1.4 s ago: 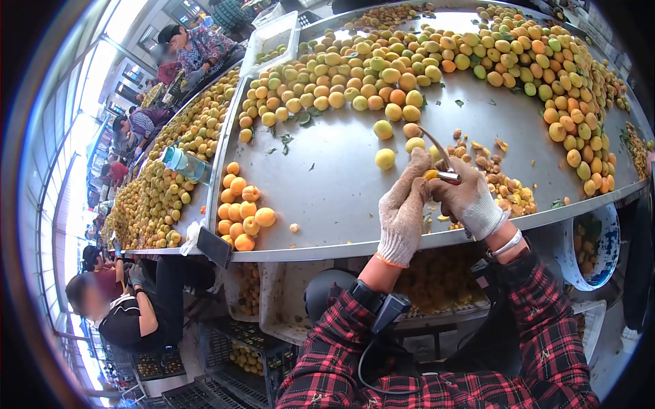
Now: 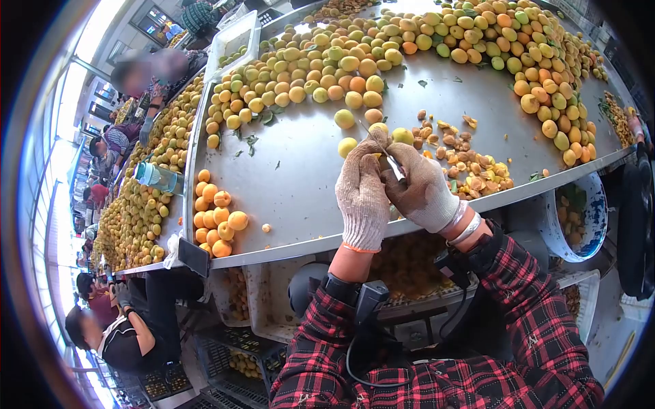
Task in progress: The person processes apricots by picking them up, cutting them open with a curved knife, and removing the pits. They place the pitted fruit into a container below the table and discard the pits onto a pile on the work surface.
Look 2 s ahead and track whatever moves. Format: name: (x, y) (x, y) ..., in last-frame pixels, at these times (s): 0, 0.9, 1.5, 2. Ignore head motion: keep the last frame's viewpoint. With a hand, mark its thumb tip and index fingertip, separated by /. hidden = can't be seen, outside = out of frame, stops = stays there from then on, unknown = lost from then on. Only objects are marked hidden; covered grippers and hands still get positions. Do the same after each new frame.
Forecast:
curved knife: (387, 156) (394, 158) (377, 178) (439, 116)
yellow-orange apricot: (376, 156) (381, 158) (364, 163) hidden
left hand: (369, 158)/(375, 144) (386, 162)/(378, 142) (346, 155)/(366, 154) (431, 218)/(439, 208)
right hand: (380, 174)/(386, 156) (385, 169)/(387, 152) (382, 185)/(367, 159) (435, 125)/(435, 116)

